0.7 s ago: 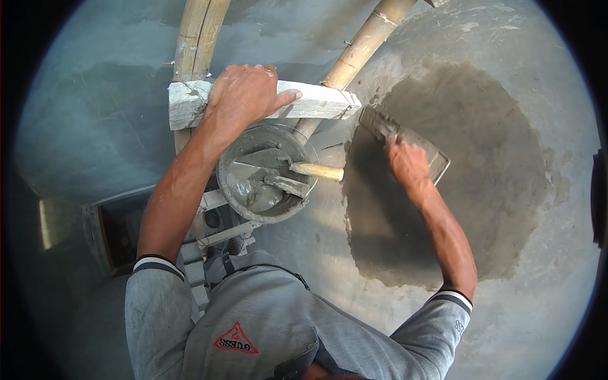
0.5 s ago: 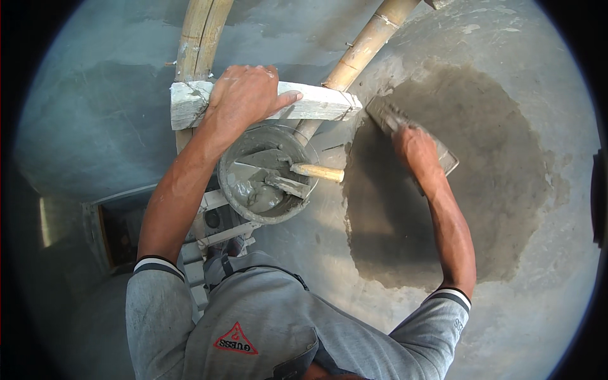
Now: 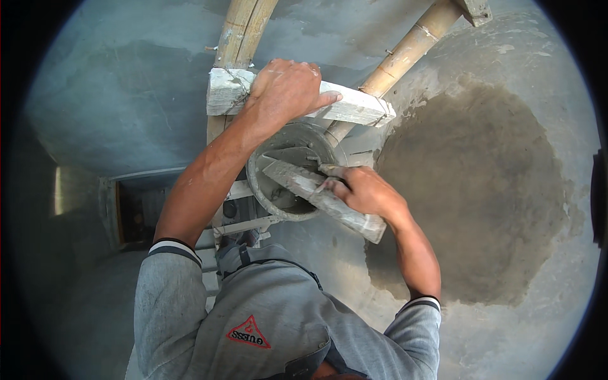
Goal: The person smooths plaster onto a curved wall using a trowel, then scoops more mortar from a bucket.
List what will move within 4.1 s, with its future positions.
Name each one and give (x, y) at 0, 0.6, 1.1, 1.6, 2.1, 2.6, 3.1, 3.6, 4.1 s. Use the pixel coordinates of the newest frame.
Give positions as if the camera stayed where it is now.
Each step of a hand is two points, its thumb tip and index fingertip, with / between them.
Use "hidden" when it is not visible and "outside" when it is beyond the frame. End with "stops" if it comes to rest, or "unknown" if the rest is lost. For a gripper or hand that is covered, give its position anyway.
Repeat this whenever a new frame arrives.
rectangular plastering trowel: (323, 198) (307, 199) (418, 197) (461, 133) (469, 127) (415, 168) (407, 201) (405, 198) (385, 201)
right hand: (335, 183)/(335, 177) (300, 179)/(309, 179) (439, 190)/(438, 179) (449, 139)/(454, 129) (455, 129)/(459, 125) (408, 169)/(409, 166) (398, 193)/(400, 192) (391, 193)/(394, 191) (373, 196)/(376, 199)

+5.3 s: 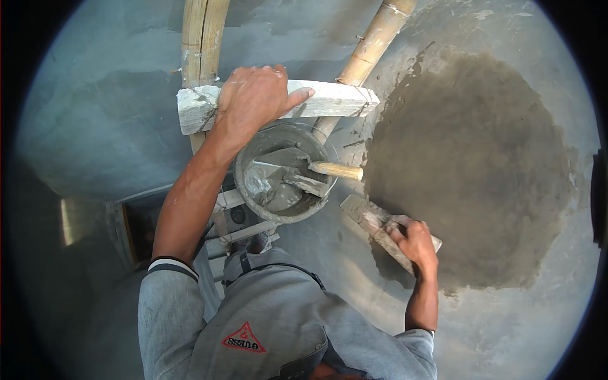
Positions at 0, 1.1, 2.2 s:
rectangular plastering trowel: (389, 233) (316, 205) (365, 198)
right hand: (391, 227)/(393, 217) (299, 183)/(302, 181) (388, 191)/(388, 183)

